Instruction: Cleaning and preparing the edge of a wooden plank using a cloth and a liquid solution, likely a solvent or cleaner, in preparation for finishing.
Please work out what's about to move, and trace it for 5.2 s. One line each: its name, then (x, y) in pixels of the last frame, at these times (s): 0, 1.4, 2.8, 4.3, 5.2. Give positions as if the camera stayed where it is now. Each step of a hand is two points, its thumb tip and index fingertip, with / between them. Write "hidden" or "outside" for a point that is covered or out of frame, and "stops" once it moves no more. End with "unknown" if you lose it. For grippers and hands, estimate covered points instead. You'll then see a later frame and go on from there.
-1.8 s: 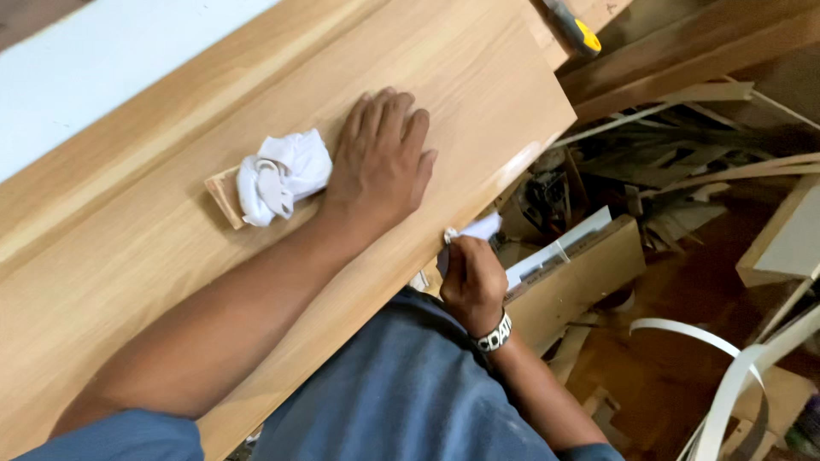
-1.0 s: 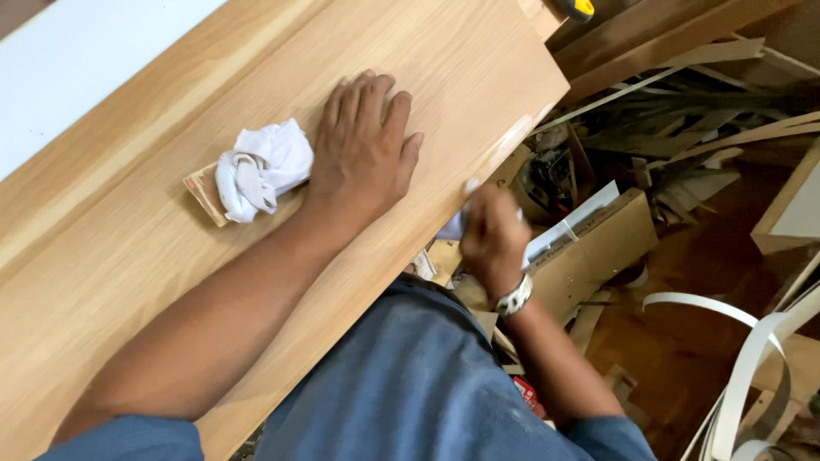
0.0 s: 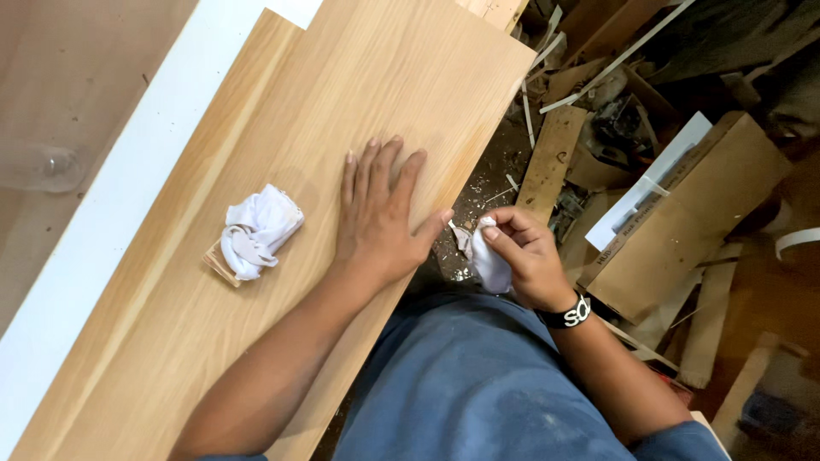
white cloth rag: (491, 257) (442, 253) (499, 194) (422, 279) (560, 222)
left hand: (450, 215)/(422, 155) (397, 188)/(392, 172) (388, 184)/(387, 172) (362, 159)/(353, 125) (405, 309)/(418, 262)
right hand: (484, 226)/(480, 219) (433, 235)/(436, 235) (445, 218)/(452, 218) (391, 326)/(364, 324) (596, 172)/(592, 182)

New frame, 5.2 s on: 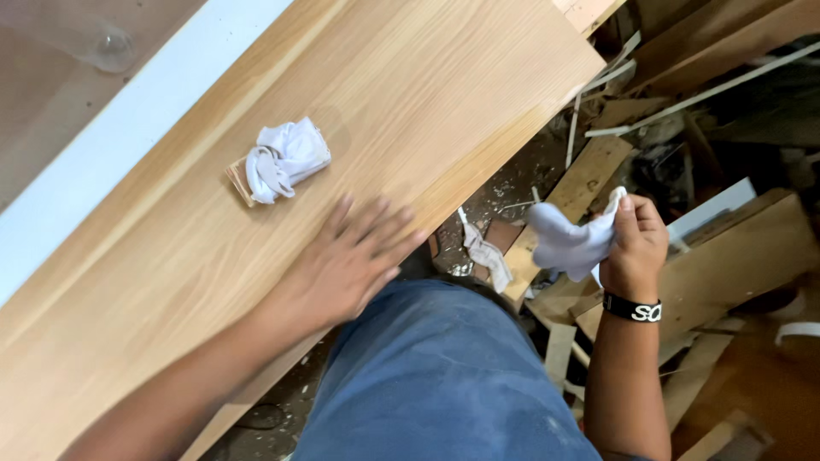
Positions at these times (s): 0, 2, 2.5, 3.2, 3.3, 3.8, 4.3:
white cloth rag: (573, 238) (331, 297) (521, 142) (426, 277) (440, 273) (456, 231) (482, 204)
right hand: (623, 199)/(616, 208) (355, 294)/(348, 295) (532, 98)/(533, 107) (498, 262)/(484, 253) (516, 254)/(509, 245) (471, 196)/(482, 209) (507, 178)/(512, 199)

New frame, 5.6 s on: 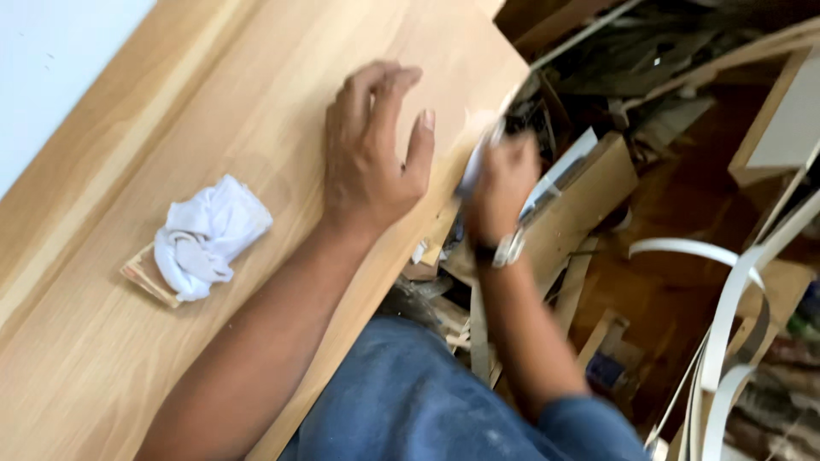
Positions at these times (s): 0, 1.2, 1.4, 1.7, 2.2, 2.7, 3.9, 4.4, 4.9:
white cloth rag: (475, 163) (515, 104) (468, 175) (472, 166) (444, 209) (449, 196) (463, 192) (489, 148) (480, 162)
right hand: (499, 137)/(506, 151) (529, 93)/(537, 107) (494, 144)/(500, 161) (496, 145)/(502, 159) (454, 187)/(452, 193) (456, 186)/(455, 188) (486, 151)/(494, 168) (509, 116)/(524, 129) (505, 118)/(513, 133)

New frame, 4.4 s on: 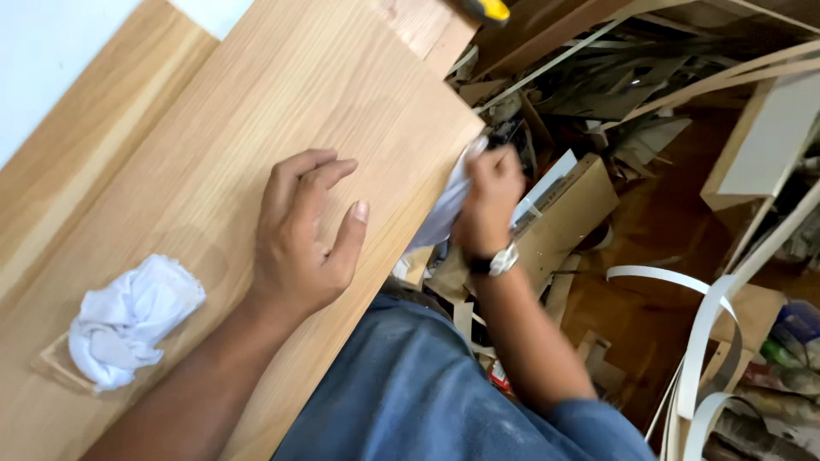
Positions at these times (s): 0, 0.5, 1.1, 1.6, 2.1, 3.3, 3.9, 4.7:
white cloth rag: (447, 201) (438, 214) (387, 291) (421, 237) (396, 286) (444, 193) (374, 326) (313, 286)
cloth-wrapped wooden block: (123, 323) (123, 323) (123, 323) (123, 323) (123, 323) (123, 323) (123, 323) (450, 173)
left hand: (357, 204)/(351, 165) (362, 204)/(357, 164) (357, 203)/(355, 167) (354, 204)/(348, 168) (351, 211)/(346, 173) (364, 204)/(358, 170) (387, 266)/(381, 216) (305, 176)/(288, 169)
right hand: (466, 169)/(481, 184) (462, 171)/(471, 187) (419, 234)/(428, 253) (443, 191)/(456, 205) (425, 228)/(435, 243) (456, 169)/(469, 180) (398, 242)/(398, 232) (409, 219)/(411, 162)

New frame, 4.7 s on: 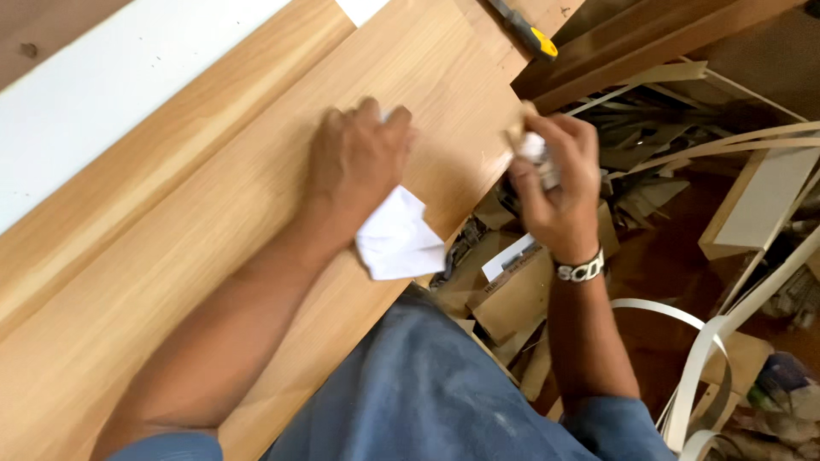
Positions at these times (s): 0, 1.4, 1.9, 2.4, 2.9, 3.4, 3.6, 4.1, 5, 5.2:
white cloth rag: (397, 230) (358, 205) (357, 201) (354, 202) (356, 206) (366, 234) (409, 282) (570, 176) (587, 117) (441, 36)
cloth-wrapped wooden block: (530, 147) (529, 169) (512, 184) (498, 187) (477, 208) (464, 244) (576, 239) (601, 263) (551, 236) (510, 198)
left hand: (413, 135)/(397, 129) (388, 94)/(378, 79) (387, 92)/(378, 79) (385, 92)/(377, 78) (386, 91)/(378, 80) (396, 128)/(410, 101) (420, 193)/(415, 148) (568, 228)/(567, 226) (576, 56)/(577, 50) outside
right hand: (509, 166)/(515, 125) (523, 181)/(532, 161) (506, 195)/(513, 168) (499, 191)/(507, 164) (491, 200)/(503, 178) (471, 263)/(473, 239) (575, 242)/(591, 228) (614, 254)/(617, 242) (565, 245)/(560, 218) (521, 206)/(533, 182)

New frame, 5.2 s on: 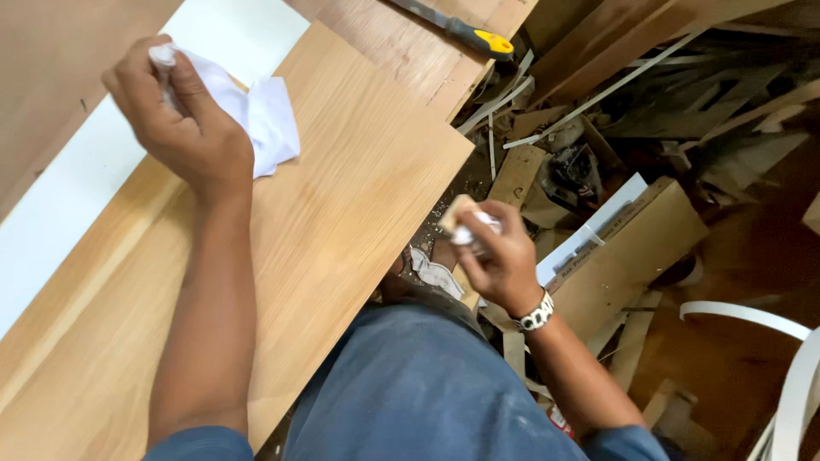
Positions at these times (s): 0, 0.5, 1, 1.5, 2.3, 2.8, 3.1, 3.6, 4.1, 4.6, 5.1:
white cloth rag: (254, 118) (253, 119) (252, 118) (264, 120) (393, 194) (427, 205) (477, 154) (373, 252) (350, 245) (356, 255) (433, 149)
cloth-wrapped wooden block: (466, 223) (453, 189) (462, 186) (464, 170) (445, 257) (548, 256) (546, 246) (440, 219) (438, 226) (424, 249) (534, 237)
left hand: (175, 63)/(182, 50) (202, 71)/(207, 64) (206, 74)/(209, 62) (229, 88)/(229, 56) (391, 189)/(401, 193) (436, 210)/(435, 215) (476, 156)/(477, 162) (387, 272)/(386, 266) (362, 260)/(367, 259) (368, 268)/(369, 267) (441, 171)/(438, 171)
right hand: (463, 236)/(467, 210) (447, 201)/(448, 176) (462, 202)/(459, 190) (455, 192)/(452, 181) (446, 279)/(436, 256) (537, 259)/(547, 241) (536, 249)/(546, 231) (448, 222)/(447, 192) (450, 224)/(447, 204) (433, 252)/(437, 239) (526, 238)/(535, 222)

